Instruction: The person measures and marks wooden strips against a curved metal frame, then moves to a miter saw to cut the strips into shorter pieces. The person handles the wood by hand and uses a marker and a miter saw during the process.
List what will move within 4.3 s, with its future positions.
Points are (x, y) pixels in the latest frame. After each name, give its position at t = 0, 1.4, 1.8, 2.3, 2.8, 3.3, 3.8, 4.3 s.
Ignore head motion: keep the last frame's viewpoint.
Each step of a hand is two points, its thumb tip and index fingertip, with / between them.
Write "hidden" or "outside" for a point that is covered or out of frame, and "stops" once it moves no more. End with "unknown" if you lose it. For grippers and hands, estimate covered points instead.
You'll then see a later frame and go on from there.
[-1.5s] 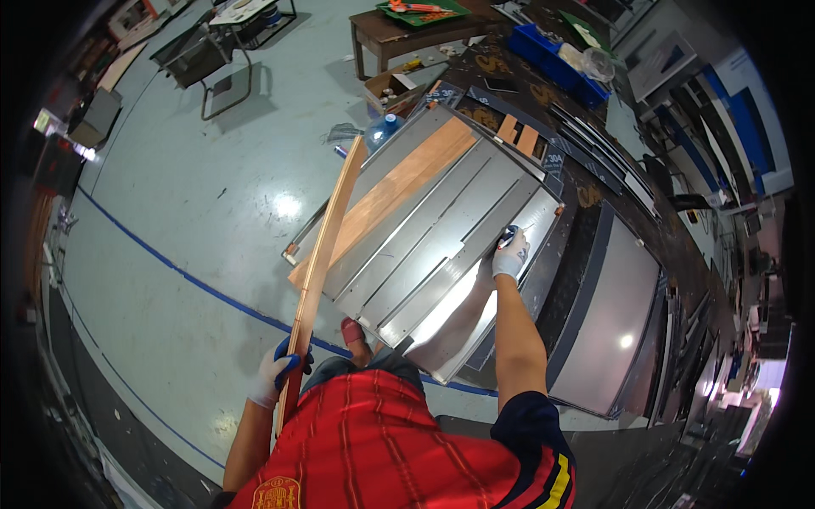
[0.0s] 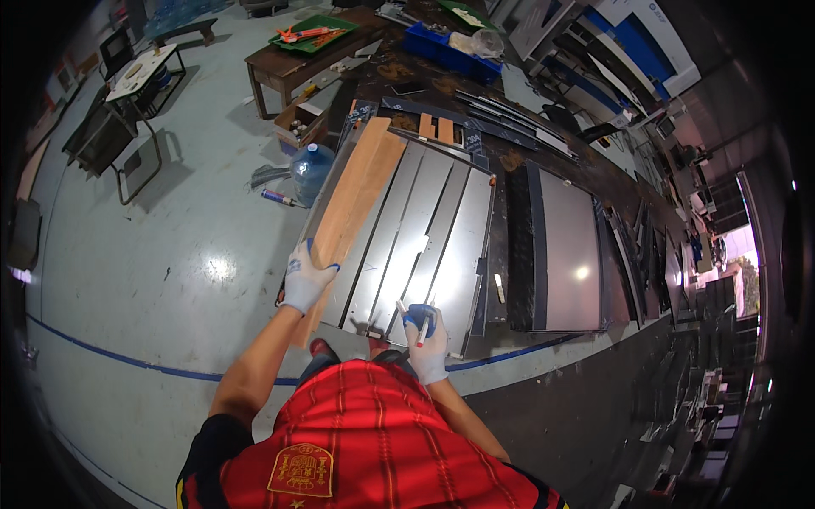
bundle of wooden strips: (345, 216) (348, 220) (350, 225) (345, 239) (341, 248) (349, 275) (342, 288) (326, 281)
white marker with red end: (423, 332) (478, 333) (486, 337) (487, 339) (496, 331) (500, 321) (516, 332) (485, 319)
left hand: (333, 266)/(308, 238) (333, 277)/(310, 259) (338, 277)/(330, 268) (331, 293)/(325, 291) (321, 291)/(327, 297) (325, 318)/(349, 322) (317, 334)/(345, 333) (310, 356)/(331, 344)
right hand: (410, 323)/(415, 311) (469, 323)/(477, 314) (478, 329)/(485, 322) (480, 332)/(487, 324) (488, 323)/(493, 315) (491, 313)/(496, 305) (506, 325)/(512, 316) (476, 311)/(481, 299)

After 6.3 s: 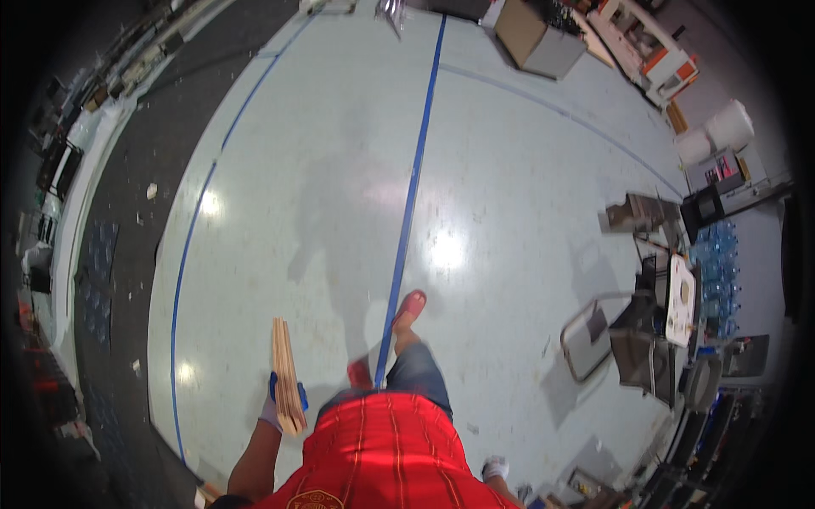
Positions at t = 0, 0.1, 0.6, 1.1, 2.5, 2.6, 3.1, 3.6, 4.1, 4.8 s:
bundle of wooden strips: (287, 379) (290, 334) (334, 123) (339, 38) outside outside outside outside outside outside
white marker with red end: hidden hidden (499, 98) hidden outside outside outside outside outside hidden
left hand: (270, 369)/(296, 382) (276, 331)/(301, 345) (326, 136)/(332, 146) (337, 40)/(336, 48) outside outside outside outside outside outside
right hand: (484, 458)/(489, 454) (490, 441)/(495, 438) (495, 100)/(496, 97) (457, 133)/(460, 134) outside outside outside outside outside outside

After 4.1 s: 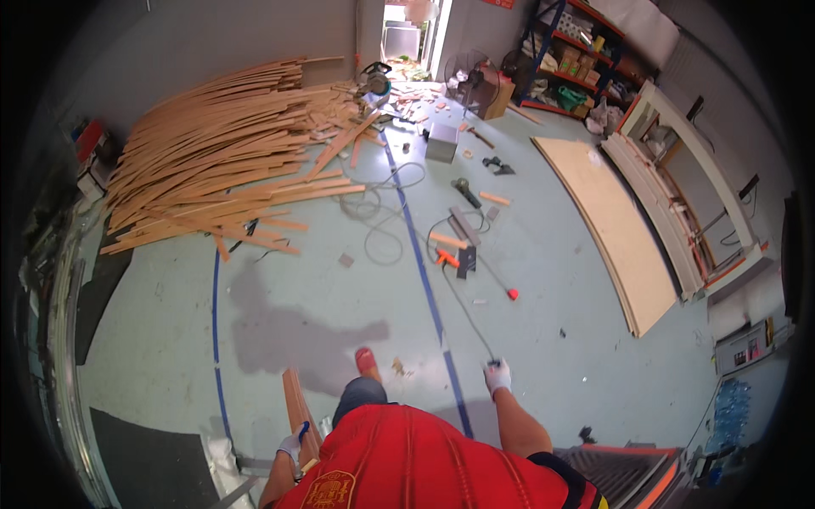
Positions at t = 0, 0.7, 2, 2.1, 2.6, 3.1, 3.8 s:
bundle of wooden strips: (301, 417) (348, 221) (391, 128) (393, 132) (397, 156) (391, 151) (387, 157)
white marker with red end: (494, 365) hidden (438, 115) (436, 121) (435, 135) (392, 119) (400, 99)
left hand: (304, 419)/(307, 423) (354, 217)/(345, 239) (388, 133)/(375, 140) (387, 140)/(375, 144) (386, 170)/(375, 167) (381, 169)/(371, 166) (388, 152)/(381, 154)
right hand: (480, 367)/(489, 365) (480, 221)/(487, 223) (436, 116)/(435, 116) (435, 122)/(434, 121) (434, 135)/(434, 134) (392, 120)/(387, 116) (396, 99)/(393, 97)

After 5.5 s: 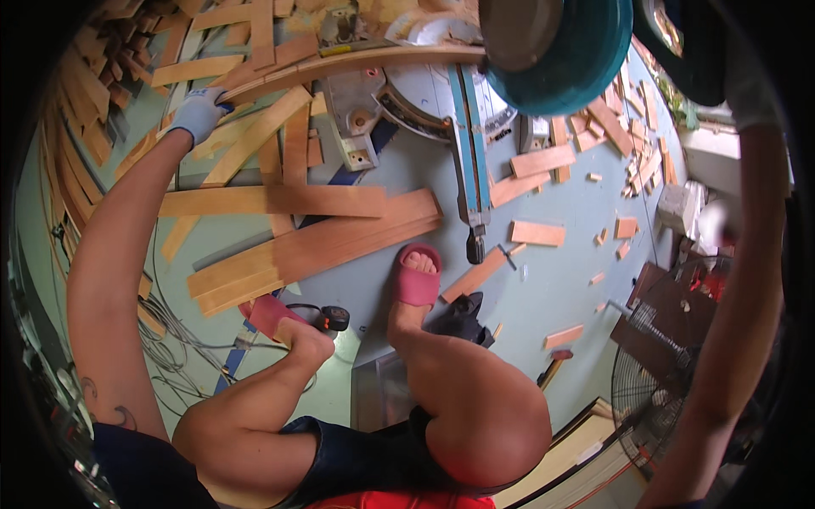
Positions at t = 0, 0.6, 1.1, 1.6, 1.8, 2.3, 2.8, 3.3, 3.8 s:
bundle of wooden strips: (318, 252) (318, 252) (318, 252) (318, 252) (318, 252) (306, 247) (325, 254) (160, 249) (143, 211)
single wooden strip: (325, 64) (320, 71) (291, 97) (254, 205) (255, 206) (303, 249) hidden hidden hidden
white marker with red end: hidden (720, 83) (724, 84) hidden hidden hidden (697, 49) (679, 22) hidden
teal miter saw: (554, 45) (537, 37) (540, 37) (549, 39) (545, 34) (540, 31) (528, 27) outside outside
left hand: (227, 107)/(223, 98) (233, 106)/(228, 99) (202, 150)/(202, 133) (195, 234)/(187, 204) (211, 227)/(197, 196) (268, 282)/(247, 244) (270, 326)/(255, 291) (207, 382)/(179, 326) (245, 233)/(208, 194)

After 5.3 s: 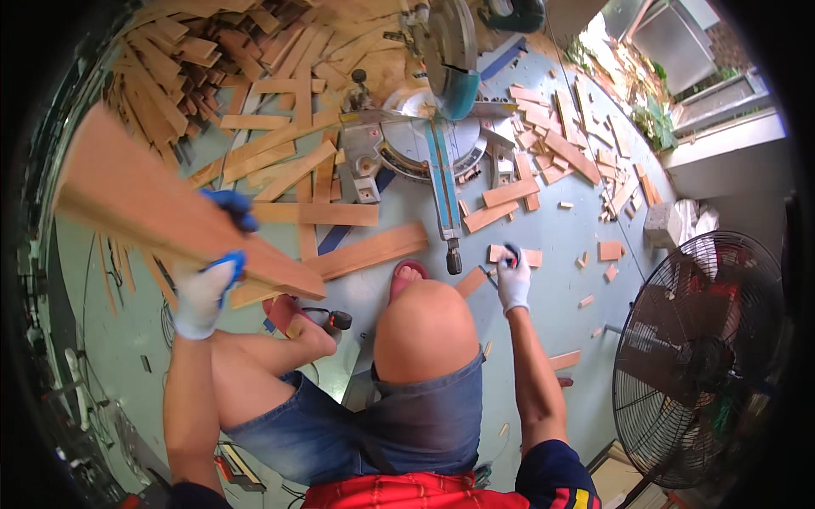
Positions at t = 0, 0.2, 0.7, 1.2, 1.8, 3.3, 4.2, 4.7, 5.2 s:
bundle of wooden strips: (185, 223) (245, 188) (255, 195) (240, 208) (253, 202) (189, 195) (188, 188) (251, 131) (312, 196)
white marker with red end: (509, 260) (474, 171) (302, 158) (292, 157) (288, 173) (168, 202) (168, 191) (241, 109) hidden
left hand: (234, 256)/(220, 191) (281, 265)/(282, 179) (250, 296)/(259, 218) (253, 327)/(250, 238) (260, 323)/(256, 238) (231, 236)/(203, 200) (234, 224)/(216, 202) (266, 209)/(233, 171) (288, 219)/(286, 198)
right hand: (502, 258)/(505, 248) (448, 178)/(442, 151) (268, 181)/(269, 170) (279, 63)/(279, 144) (249, 118)/(259, 162) (156, 262)/(155, 191) (157, 259)/(158, 179) (181, 148)/(217, 99) (541, 97)/(540, 110)

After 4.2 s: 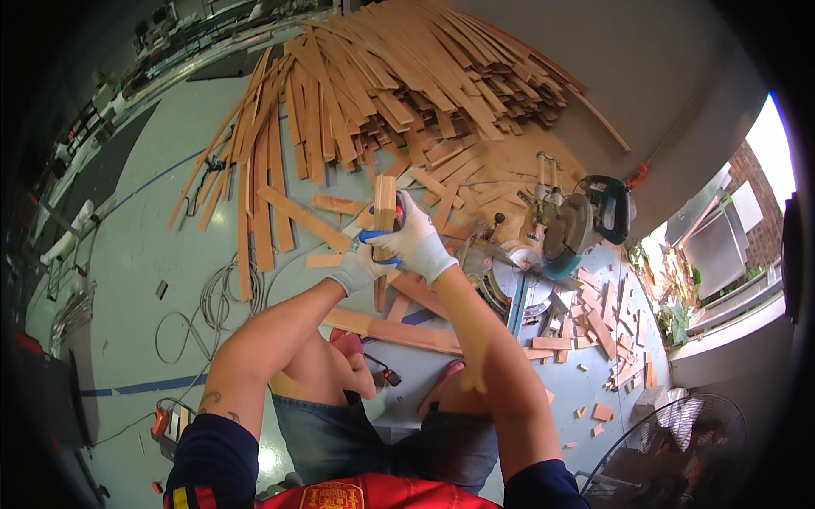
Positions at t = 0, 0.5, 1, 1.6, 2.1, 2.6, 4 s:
bundle of wooden strips: (385, 216) (460, 220) (431, 280) (470, 263) (476, 256) (477, 259) (458, 252)
white marker with red end: (400, 213) (493, 215) hidden hidden hidden hidden hidden
teal miter saw: (570, 233) (570, 233) (570, 233) (566, 258) (564, 262) (563, 265) (559, 258)
left hand: (400, 264)/(392, 240) (430, 271)/(423, 232) (409, 285)/(412, 270) (450, 262)/(451, 251) (456, 258)/(451, 244) (459, 261)/(457, 244) (462, 263)/(460, 252)
right hand: (360, 243)/(387, 196) (454, 206)/(477, 196) (607, 285)/(602, 292) (619, 205)/(615, 220) unknown

